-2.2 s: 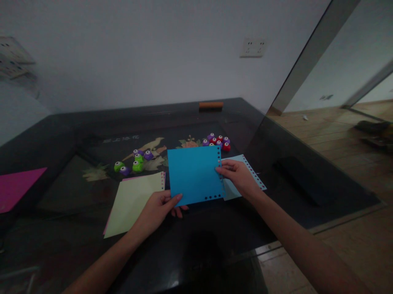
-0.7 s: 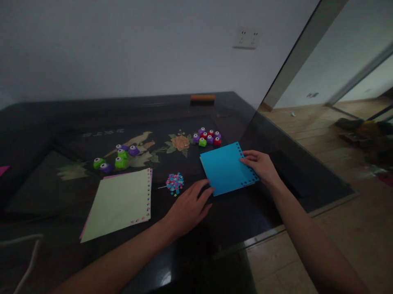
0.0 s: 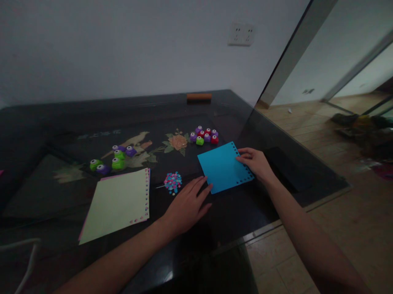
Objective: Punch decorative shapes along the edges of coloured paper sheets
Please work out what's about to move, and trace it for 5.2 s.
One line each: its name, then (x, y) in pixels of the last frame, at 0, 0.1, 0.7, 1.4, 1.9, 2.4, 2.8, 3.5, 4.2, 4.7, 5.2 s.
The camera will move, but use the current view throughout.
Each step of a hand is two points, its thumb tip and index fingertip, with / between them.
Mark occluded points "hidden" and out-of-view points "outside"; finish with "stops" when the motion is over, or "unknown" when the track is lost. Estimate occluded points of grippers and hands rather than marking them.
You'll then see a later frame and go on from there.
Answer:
pale green paper sheet: (119, 203) (119, 203) (119, 203) (119, 203) (119, 203) (119, 203) (119, 203) (119, 203) (119, 203) (118, 200) (107, 192)
left hand: (209, 204)/(213, 186) (209, 204)/(213, 186) (209, 206)/(217, 192) (212, 213)/(219, 196) (213, 213)/(219, 197) (199, 205)/(209, 190) (111, 177)/(118, 174) (115, 190)/(114, 179) (117, 192)/(113, 178) (114, 186)/(109, 179) (91, 168)/(89, 161)
right hand: (236, 158)/(236, 152) (235, 158)/(236, 152) (238, 156)/(238, 150) (237, 156)/(237, 151) (237, 156)/(237, 151) (238, 156)/(237, 151) (239, 154)/(239, 151) (170, 162)/(167, 160) (144, 177)/(143, 171) (141, 174)/(145, 175) (136, 167)/(140, 170)

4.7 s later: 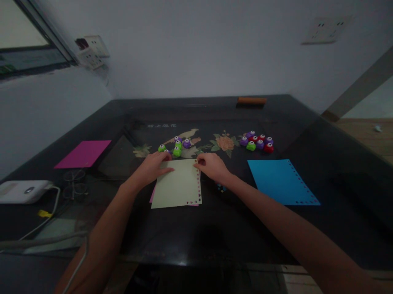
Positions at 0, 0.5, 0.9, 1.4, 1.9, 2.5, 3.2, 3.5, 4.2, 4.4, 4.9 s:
pale green paper sheet: (177, 181) (176, 172) (191, 160) (224, 157) (224, 155) (226, 157) (229, 160) (230, 158) (234, 156) stops
left hand: (174, 169)/(170, 162) (166, 150)/(163, 145) (180, 159)/(181, 159) (211, 164)/(207, 173) (209, 165)/(204, 178) (211, 167)/(205, 181) (213, 168)/(209, 181) (201, 155)/(202, 165) (161, 149)/(161, 145) (162, 151)/(162, 146) (162, 149)/(161, 140)
right hand: (195, 165)/(197, 166) (196, 157)/(199, 161) (213, 148)/(216, 151) (243, 159)/(241, 158) (243, 165)/(246, 173) (239, 173)/(237, 173) (237, 176)/(234, 173) (238, 174)/(235, 171) (239, 172)/(236, 168) stops

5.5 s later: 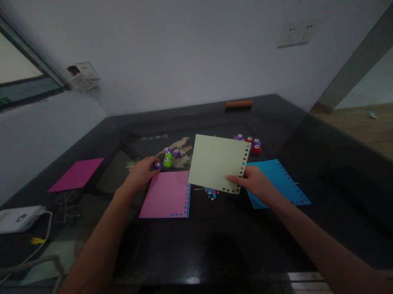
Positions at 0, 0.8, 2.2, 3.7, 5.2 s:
pale green paper sheet: (219, 163) (221, 158) (220, 153) (219, 158) (220, 159)
purple craft punch: (158, 166) (177, 167) (212, 192) stops
left hand: (158, 170)/(160, 164) (182, 169)/(182, 160) (216, 199)/(213, 191) (215, 194)/(213, 193) (214, 192)/(213, 186)
right hand: (227, 177)/(223, 174) (228, 174)/(225, 170) (225, 176)/(223, 174) (220, 182)/(219, 171) (216, 182)/(218, 169)

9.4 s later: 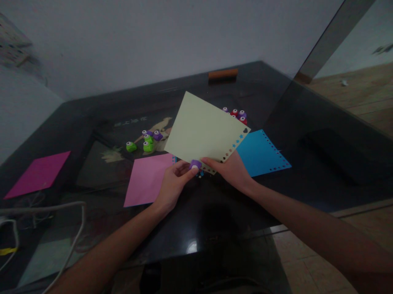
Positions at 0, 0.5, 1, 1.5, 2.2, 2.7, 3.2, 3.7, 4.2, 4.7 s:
pale green paper sheet: (204, 133) (207, 132) (212, 127) (214, 125) (203, 141) (197, 137) (216, 122) (239, 107) (280, 106) (286, 103)
purple craft punch: (196, 166) (195, 167) (195, 171) (194, 172) (193, 172) (192, 170) (189, 162) (183, 160) (192, 158) (217, 126)
left hand: (198, 168)/(198, 167) (198, 170)/(196, 164) (199, 177)/(197, 159) (195, 177)/(202, 162) (193, 176)/(197, 165) (192, 173)/(195, 163) (191, 163)/(193, 155) (192, 164)/(191, 154) (197, 161)/(195, 152) (222, 131)/(221, 122)
right hand: (203, 158)/(200, 149) (203, 156)/(202, 145) (207, 152)/(206, 138) (208, 150)/(208, 140) (210, 150)/(206, 152) (204, 148)/(198, 146) (216, 139)/(216, 127) (238, 125)/(237, 117) (275, 123)/(273, 123) (283, 120)/(281, 117)

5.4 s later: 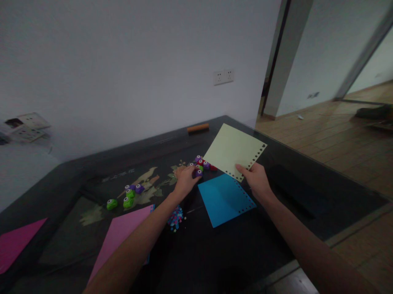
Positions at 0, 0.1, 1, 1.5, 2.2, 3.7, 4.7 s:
pale green paper sheet: (235, 151) (234, 151) (230, 154) (218, 165) (215, 181) (223, 193) (223, 197)
left hand: (199, 176)/(200, 171) (199, 176)/(199, 171) (201, 176)/(199, 172) (191, 173)/(197, 175) (202, 197)/(203, 196) (205, 213)/(209, 201) (210, 218)/(212, 203)
right hand: (235, 165)/(235, 161) (235, 165)/(235, 161) (233, 166)/(233, 163) (225, 174)/(224, 173) (229, 174)/(230, 172) (233, 182)/(233, 176) (237, 175)/(238, 173)

